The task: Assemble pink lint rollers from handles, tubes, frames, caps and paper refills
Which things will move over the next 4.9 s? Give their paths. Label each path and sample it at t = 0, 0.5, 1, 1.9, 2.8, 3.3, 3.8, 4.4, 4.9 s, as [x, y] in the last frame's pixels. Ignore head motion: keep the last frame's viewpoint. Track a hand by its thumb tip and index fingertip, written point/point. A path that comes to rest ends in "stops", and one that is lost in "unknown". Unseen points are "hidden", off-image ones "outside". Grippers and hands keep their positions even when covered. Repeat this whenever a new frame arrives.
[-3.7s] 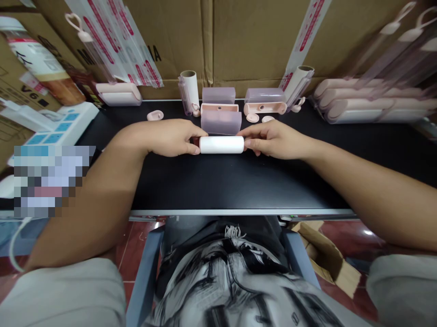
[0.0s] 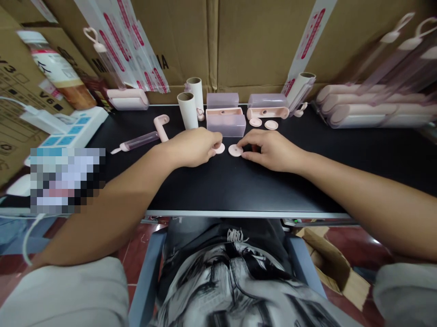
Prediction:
pink roller frame: [162, 130] [162, 130] [162, 130] hidden [225, 117] [252, 149] [251, 153] [275, 123] [246, 138]
translucent purple handle tube: [142, 140] [142, 140] [142, 140] hidden [204, 113] [235, 146] [234, 153] [224, 128] [219, 136]
left hand: [212, 151]/[214, 150] [216, 146]/[211, 143] [215, 146]/[212, 137] [198, 136]/[196, 139] [224, 122]/[211, 123] [250, 154]/[240, 138] [251, 164]/[244, 139] [242, 127]/[232, 133] [240, 151]/[231, 135]
right hand: [242, 155]/[234, 152] [240, 149]/[239, 141] [240, 147]/[237, 133] [238, 152]/[232, 144] [245, 144]/[235, 147] [252, 147]/[237, 142] [248, 158]/[246, 167] [264, 121]/[259, 124] [245, 144]/[240, 141]

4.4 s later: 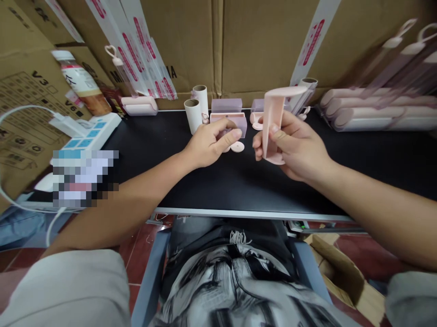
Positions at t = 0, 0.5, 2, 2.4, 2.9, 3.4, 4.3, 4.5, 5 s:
pink roller frame: [272, 125] [248, 140] [229, 137] stops
translucent purple handle tube: [227, 131] [222, 138] [226, 117] [234, 141] [233, 143] [231, 144] [211, 123] [204, 116] [199, 126]
pink heart-loop handle cap: hidden hidden [252, 139] [253, 142] [252, 147] [249, 144] [259, 132] stops
left hand: [244, 130]/[235, 135] [241, 152]/[234, 137] [233, 98]/[224, 101] [239, 148]/[236, 139] [239, 156]/[244, 147] [239, 152]/[240, 131] [215, 129]/[213, 110] [209, 118]/[198, 103] [208, 123]/[200, 112]
right hand: [263, 124]/[260, 127] [247, 146]/[243, 143] [252, 147]/[242, 149] [242, 149]/[247, 151] [243, 155]/[251, 163] [242, 150]/[255, 161] [246, 135]/[261, 150] stops

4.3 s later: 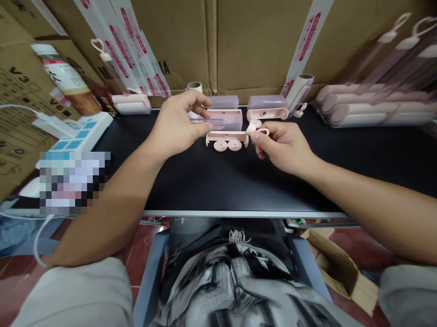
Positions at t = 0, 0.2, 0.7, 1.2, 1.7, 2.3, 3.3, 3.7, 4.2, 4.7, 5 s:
translucent purple handle tube: [207, 122] [200, 115] [195, 125] [197, 124] [196, 126] [196, 121] stops
pink heart-loop handle cap: [257, 131] [256, 131] [255, 132] [255, 133] [252, 136] [241, 161] [189, 135] stops
pink roller frame with purple heart-loop handle: [128, 97] [128, 97] [128, 97] [128, 97] [128, 97] [128, 97] [128, 97] [128, 97] [126, 93] [123, 90] [84, 15]
translucent purple roller cover: [133, 107] [133, 107] [133, 107] [133, 107] [133, 107] [133, 107] [133, 107] [133, 107] [135, 105] [136, 104] [116, 45]
white paper refill roll: [132, 108] [132, 108] [132, 108] [132, 108] [132, 108] [132, 108] [132, 108] [132, 108] [133, 106] [134, 105] [112, 45]
left hand: [212, 128]/[209, 108] [205, 117]/[193, 101] [204, 122]/[195, 110] [206, 121]/[201, 106] [205, 106]/[199, 96] [237, 167]/[250, 164] [189, 138]/[182, 133] [169, 121]/[160, 122] unknown
right hand: [244, 134]/[259, 149] [244, 134]/[259, 149] [243, 136]/[258, 150] [245, 138]/[257, 151] [242, 142]/[255, 153] [238, 176]/[242, 174] [236, 177]/[237, 175] [235, 177]/[236, 175] [235, 177]/[234, 175] [235, 177]/[234, 175] [239, 155]/[233, 151]

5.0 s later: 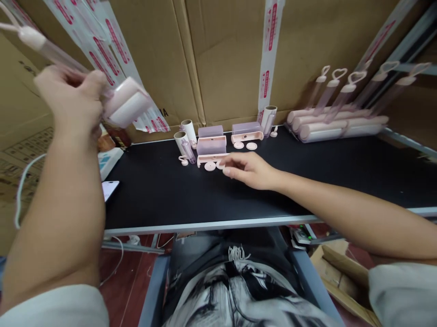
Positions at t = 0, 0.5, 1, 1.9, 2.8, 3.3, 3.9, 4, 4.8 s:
pink roller frame with purple heart-loop handle: [114, 95] [218, 132] [182, 128] [223, 151] [244, 142] [237, 150] [221, 159] [220, 164] [210, 188]
translucent purple roller cover: [132, 108] [234, 138] [253, 130] hidden [249, 150] stops
white paper refill roll: [130, 109] [230, 137] [196, 130] [232, 155] [255, 137] [248, 144] [232, 162] [230, 168] [224, 177]
left hand: [102, 80]/[96, 86] [203, 112]/[203, 136] [161, 107]/[162, 127] [215, 138]/[212, 149] [220, 155]/[224, 148] [225, 166]/[220, 165] [234, 159]/[226, 150] [234, 153]/[224, 156] [225, 168]/[219, 170]
right hand: [220, 173]/[218, 170] [248, 146]/[233, 127] [250, 140]/[247, 120] [236, 160]/[222, 138] [245, 130]/[245, 123] [236, 144]/[241, 136] [224, 171]/[225, 152] [219, 180]/[221, 161] [214, 194]/[213, 177]

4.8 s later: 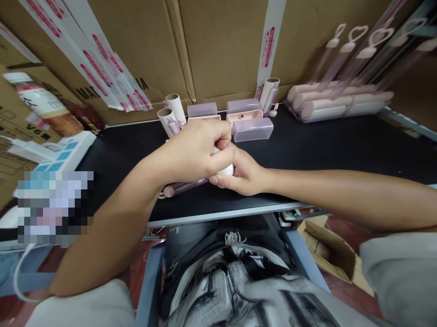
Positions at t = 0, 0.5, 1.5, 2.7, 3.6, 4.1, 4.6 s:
pink roller frame with purple heart-loop handle: [207, 179] [211, 168] [197, 170] [205, 185] [207, 179] stops
white paper refill roll: [225, 165] [227, 152] [238, 134] [230, 153] [231, 147] [286, 87] [290, 96]
round pink end cap: hidden [225, 141] [240, 118] [219, 152] [216, 143] stops
left hand: [223, 153]/[216, 156] [245, 130]/[213, 141] [210, 137]/[197, 140] [216, 158]/[220, 150] [215, 152]/[213, 143] stops
right hand: [210, 185]/[209, 164] [214, 170]/[213, 143] [226, 146]/[224, 117] [220, 168]/[216, 153] [221, 163]/[220, 147] [278, 83]/[287, 73] [286, 96]/[300, 87]

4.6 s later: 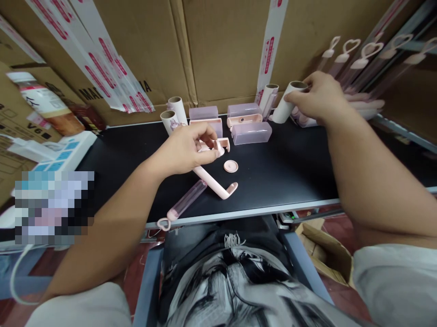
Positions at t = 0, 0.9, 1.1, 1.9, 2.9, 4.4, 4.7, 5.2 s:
white paper refill roll: [288, 102] [277, 112] stops
round pink end cap: [219, 146] [219, 149] [220, 149] [219, 153] [247, 158] [248, 154] stops
left hand: [218, 155]/[213, 147] [218, 157]/[214, 149] [218, 159]/[214, 151] [219, 160]/[216, 151] [211, 147]/[205, 143] [215, 145]/[207, 144] [216, 144]/[207, 143] [218, 142]/[211, 146]
right hand: [284, 101]/[297, 93] [232, 168]/[235, 173] [233, 168]/[243, 170] [220, 160]/[223, 159] [250, 161]/[256, 165] [253, 153]/[251, 160] [248, 153]/[251, 159] [225, 154]/[234, 158]

